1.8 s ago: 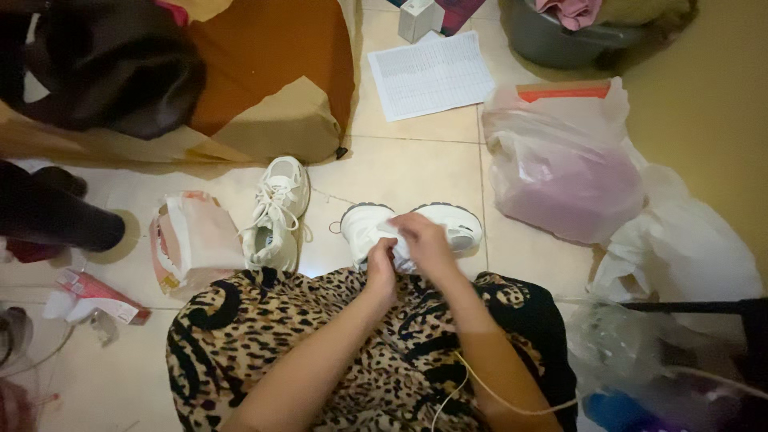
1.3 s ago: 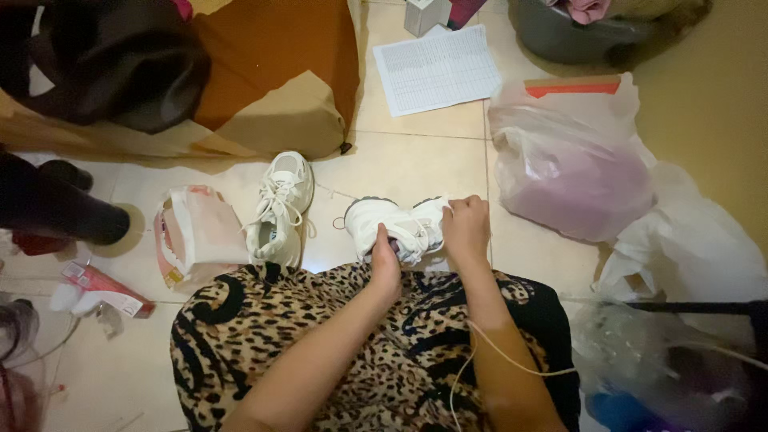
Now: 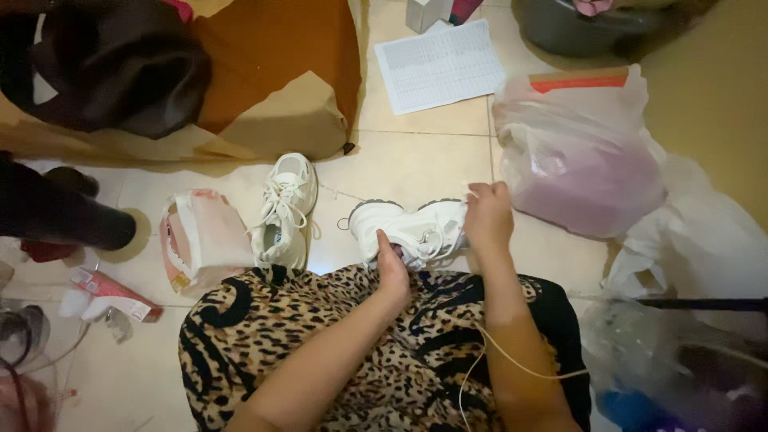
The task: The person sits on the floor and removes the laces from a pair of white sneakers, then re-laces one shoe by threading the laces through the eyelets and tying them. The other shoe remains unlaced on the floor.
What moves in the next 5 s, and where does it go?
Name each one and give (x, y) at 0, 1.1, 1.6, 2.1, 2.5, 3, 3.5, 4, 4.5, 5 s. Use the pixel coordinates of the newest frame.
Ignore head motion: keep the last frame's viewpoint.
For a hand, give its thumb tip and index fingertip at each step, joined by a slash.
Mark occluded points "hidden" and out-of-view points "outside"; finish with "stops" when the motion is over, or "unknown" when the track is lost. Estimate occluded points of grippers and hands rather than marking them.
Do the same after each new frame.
white sneaker with grey sole: (410, 230) (416, 231) (415, 230) (413, 215) (433, 222) (432, 228) (419, 232) (422, 233) (427, 238) (421, 226)
small white cleaning wipe: (466, 202) (489, 245) (485, 251) (502, 200) (497, 188) (471, 216) (450, 219) (458, 206) (461, 202) (448, 201)
left hand: (377, 232)/(400, 238) (399, 229)/(407, 235) (401, 228)/(408, 231) (420, 239)/(412, 233) (440, 259)/(438, 239) (439, 267)/(439, 245) (425, 266)/(430, 249) (425, 269)/(428, 253) (427, 272)/(430, 259) (426, 262)/(423, 247)
right hand: (472, 198)/(471, 191) (491, 243)/(494, 235) (492, 241)/(493, 239) (507, 204)/(510, 191) (499, 192)/(505, 184) (468, 211)/(465, 209) (451, 226)/(450, 216) (456, 205)/(456, 197) (455, 198)/(456, 191) (468, 210)/(455, 199)

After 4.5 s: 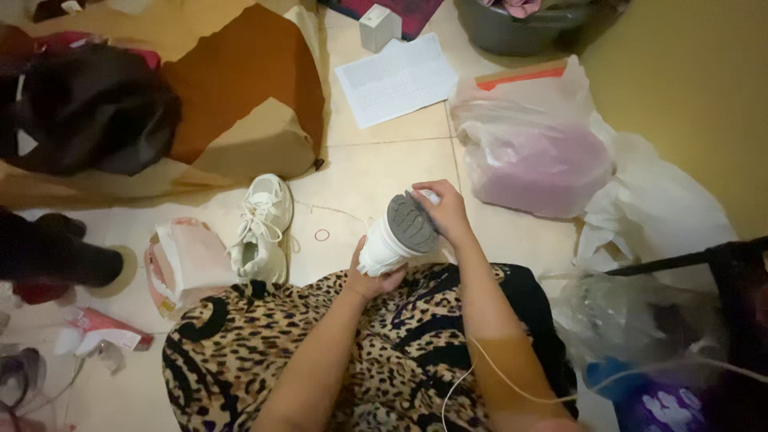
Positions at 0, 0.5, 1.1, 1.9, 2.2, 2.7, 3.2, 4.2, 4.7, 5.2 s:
white sneaker with grey sole: (400, 234) (393, 224) (387, 219) (373, 215) stops
small white cleaning wipe: (428, 197) (416, 198) (447, 206) (452, 209) (434, 205) (383, 208) (400, 219) (419, 217) (440, 215) (404, 211)
left hand: (403, 266)/(405, 253) (401, 256)/(397, 243) (394, 258)/(398, 247) (381, 224)/(377, 223) (396, 232)/(392, 237) (399, 243)/(386, 229) (403, 245)/(383, 230) (402, 246)/(382, 237) stops
right hand: (422, 194)/(422, 188) (436, 204)/(422, 195) (451, 193)/(453, 185) (456, 200)/(455, 189) (441, 197)/(441, 182) (381, 212)/(380, 197) (397, 219)/(401, 211) (419, 216)/(421, 205) (434, 218)/(437, 207) (407, 212)/(405, 202)

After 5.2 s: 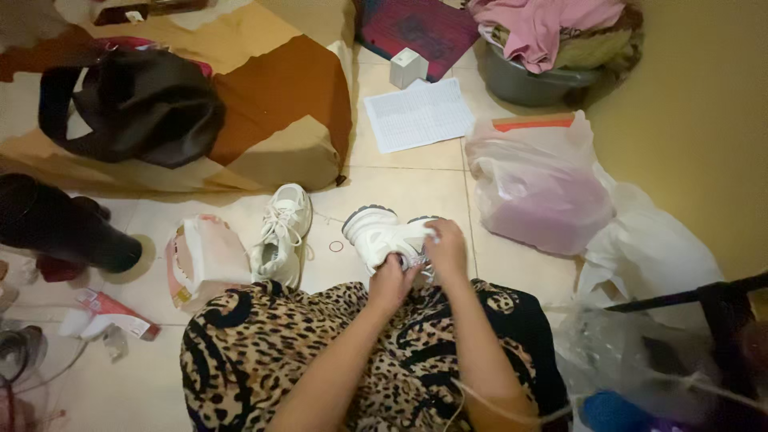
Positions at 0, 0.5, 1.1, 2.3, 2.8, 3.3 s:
white sneaker with grey sole: (395, 239) (396, 239) (395, 238) (406, 222) (397, 229) (354, 281)
small white cleaning wipe: (426, 234) (412, 238) (403, 244) (414, 221) (426, 210) (392, 291)
left hand: (417, 269)/(396, 257) (417, 265)/(396, 254) (413, 267)/(395, 255) (398, 261)/(394, 246) (385, 279)/(376, 259) (333, 283)/(346, 277)
right hand: (429, 236)/(428, 225) (416, 242)/(413, 232) (401, 246)/(399, 237) (419, 227)/(416, 216) (432, 218)/(426, 205) (394, 296)/(397, 271)

